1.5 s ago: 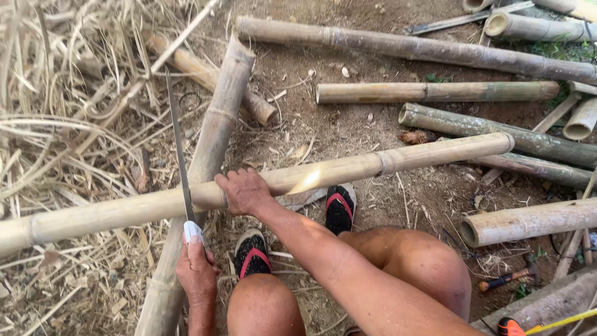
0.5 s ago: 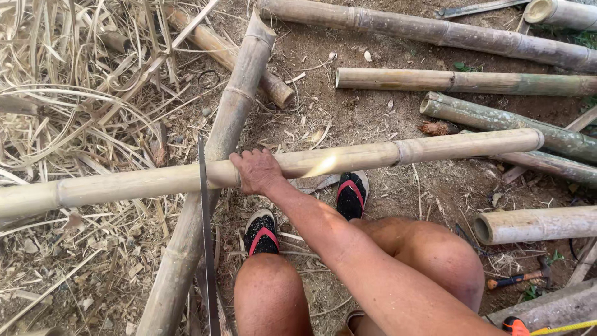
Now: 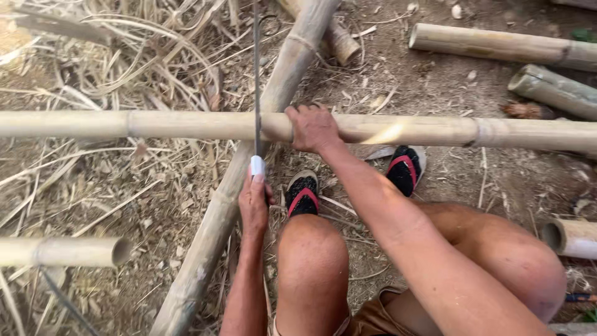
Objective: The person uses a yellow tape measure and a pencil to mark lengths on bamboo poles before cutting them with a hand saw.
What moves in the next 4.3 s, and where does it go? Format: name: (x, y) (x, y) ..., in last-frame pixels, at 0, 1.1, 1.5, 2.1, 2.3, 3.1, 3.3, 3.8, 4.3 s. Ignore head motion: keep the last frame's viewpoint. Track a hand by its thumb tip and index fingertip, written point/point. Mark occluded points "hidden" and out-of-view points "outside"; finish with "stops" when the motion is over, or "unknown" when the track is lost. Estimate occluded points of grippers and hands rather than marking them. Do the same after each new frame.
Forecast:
hand saw with white handle: (257, 112) (257, 114) (257, 124) (258, 139) (259, 195) (258, 143) (258, 138) (266, 201) (260, 147)
long pale bamboo pole: (243, 125) (244, 126) (244, 118) (243, 125) (245, 117) (248, 128) (248, 124) (265, 128) (247, 115)
right hand: (293, 141)/(292, 116) (297, 140)/(295, 120) (299, 133)/(295, 110) (298, 137)/(295, 115) (298, 132)/(298, 109) (294, 138)/(291, 114) (294, 145)/(291, 112) (305, 151)/(302, 117) (302, 136)/(298, 111)

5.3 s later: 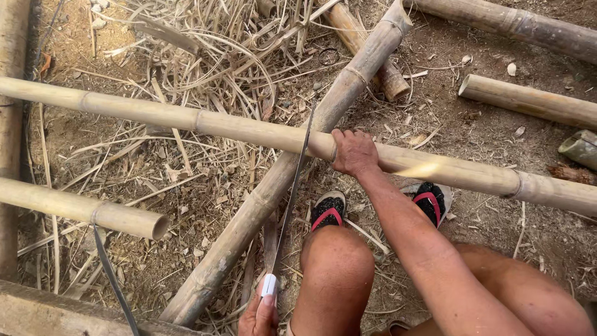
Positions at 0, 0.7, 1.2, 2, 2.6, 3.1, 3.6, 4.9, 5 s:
hand saw with white handle: (287, 215) (287, 225) (312, 124) (310, 125) (309, 146) (288, 224) (307, 139) (303, 167) (311, 135)
left hand: (271, 291)/(270, 273) (270, 294)/(271, 277) (300, 179)/(298, 171) (301, 179)/(299, 172) (297, 201)/(292, 191) (274, 290)/(268, 272) (298, 193)/(295, 184) (291, 229)/(286, 217) (300, 183)/(298, 175)

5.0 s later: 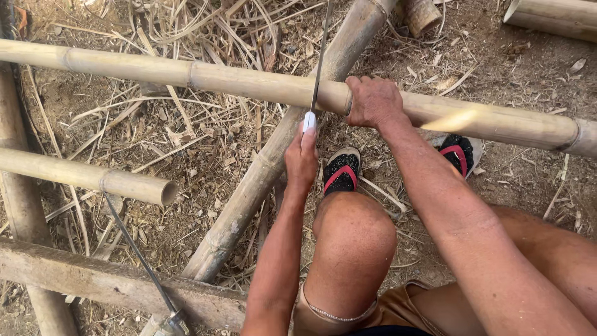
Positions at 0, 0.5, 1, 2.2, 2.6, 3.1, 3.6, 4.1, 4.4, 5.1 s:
hand saw with white handle: (318, 77) (294, 184) (310, 104) (312, 131) (309, 124) (299, 188) (316, 93) (310, 137) (318, 84) (322, 74)
long pale bamboo pole: (300, 91) (296, 77) (298, 83) (306, 86) (301, 77) (302, 86) (302, 83) (303, 86) (300, 91) (303, 84)
left hand: (308, 137)/(304, 126) (284, 255)/(279, 236) (297, 172)/(296, 158) (300, 203)/(297, 186) (301, 200)/(296, 181) (289, 259)/(287, 241) (307, 159)/(302, 146) (298, 203)/(298, 192) (306, 141)/(305, 132) (311, 133)/(310, 123)
right hand: (349, 119)/(355, 82) (350, 113)/(353, 79) (352, 112)/(352, 78) (362, 118)/(362, 82) (371, 108)/(380, 79) (371, 112)/(379, 85) (374, 110)/(379, 87) (371, 111)/(378, 88) (371, 108)/(374, 93) (372, 112)/(377, 87)

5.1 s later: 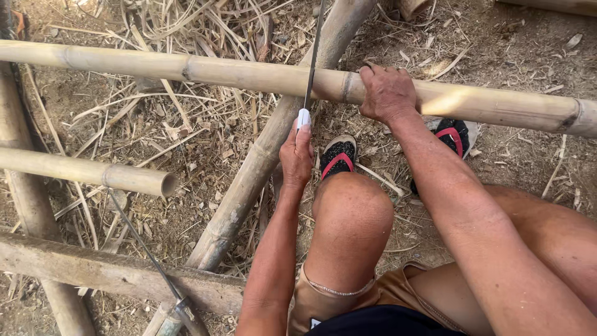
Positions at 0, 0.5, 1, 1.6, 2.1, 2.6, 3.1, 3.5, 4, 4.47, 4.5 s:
hand saw with white handle: (312, 70) (291, 173) (306, 97) (308, 72) (298, 148) (304, 125) (307, 63) (295, 158) (304, 79) (298, 177) (301, 180)
long pale bamboo pole: (295, 81) (292, 80) (294, 79) (295, 77) (298, 75) (299, 77) (292, 79) (293, 69) (290, 66) (297, 80) (299, 85)
left hand: (304, 128)/(303, 119) (282, 245)/(279, 227) (295, 165)/(290, 151) (304, 130)/(297, 117) (287, 219)/(283, 202) (295, 194)/(289, 178) (302, 117)/(297, 105) (285, 233)/(282, 216) (300, 143)/(297, 131) (287, 257)/(283, 237) (289, 253)/(285, 233)

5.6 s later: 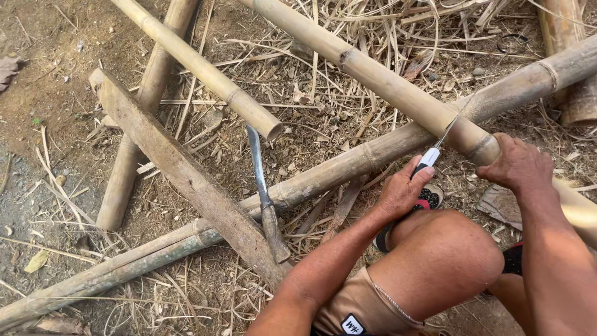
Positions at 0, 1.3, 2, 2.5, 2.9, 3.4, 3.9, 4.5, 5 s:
hand saw with white handle: (450, 126) (396, 183) (430, 145) (434, 133) (387, 187) (455, 116) (382, 184) (394, 177) (451, 119)
long pale bamboo pole: (437, 117) (433, 113) (427, 115) stops
left hand: (431, 169)/(424, 155) (352, 239)/(350, 223) (386, 197)/(383, 185) (398, 178)/(396, 165) (344, 239)/(345, 225) (417, 158)/(412, 149) (340, 233)/(343, 221) (349, 227)/(346, 213) (417, 158)/(412, 152)
right hand: (475, 174)/(492, 141) (470, 153)/(487, 136) (469, 156)/(481, 138) (464, 155)/(479, 137) (465, 158)/(482, 136) (462, 162)/(482, 141) (460, 160)/(481, 140) (463, 158)/(482, 141) (466, 159)/(484, 140)

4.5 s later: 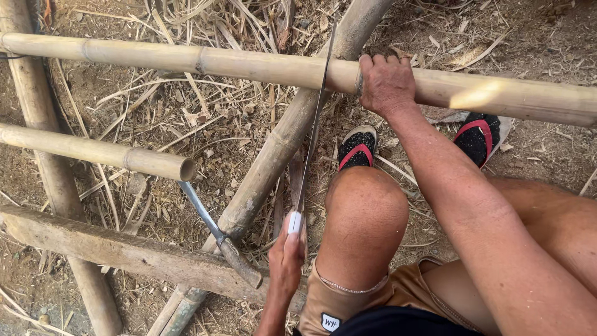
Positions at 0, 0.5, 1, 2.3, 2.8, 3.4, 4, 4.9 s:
hand saw with white handle: (310, 154) (327, 71) (310, 161) (306, 171) (327, 85) (325, 89) (321, 108) (328, 70)
left hand: (293, 227)/(290, 211) (318, 126)/(315, 118) (295, 230)/(293, 214) (289, 234)/(299, 249) (318, 143)/(321, 163) (312, 153)/(321, 170) (309, 168)/(316, 183) (317, 124)/(324, 144)
right hand: (366, 94)/(372, 70) (368, 94)/(371, 68) (366, 96)/(372, 69) (362, 100)/(370, 72) (367, 97)/(376, 69) (366, 104)/(373, 76) (364, 106)/(373, 78) (365, 108)/(372, 83)

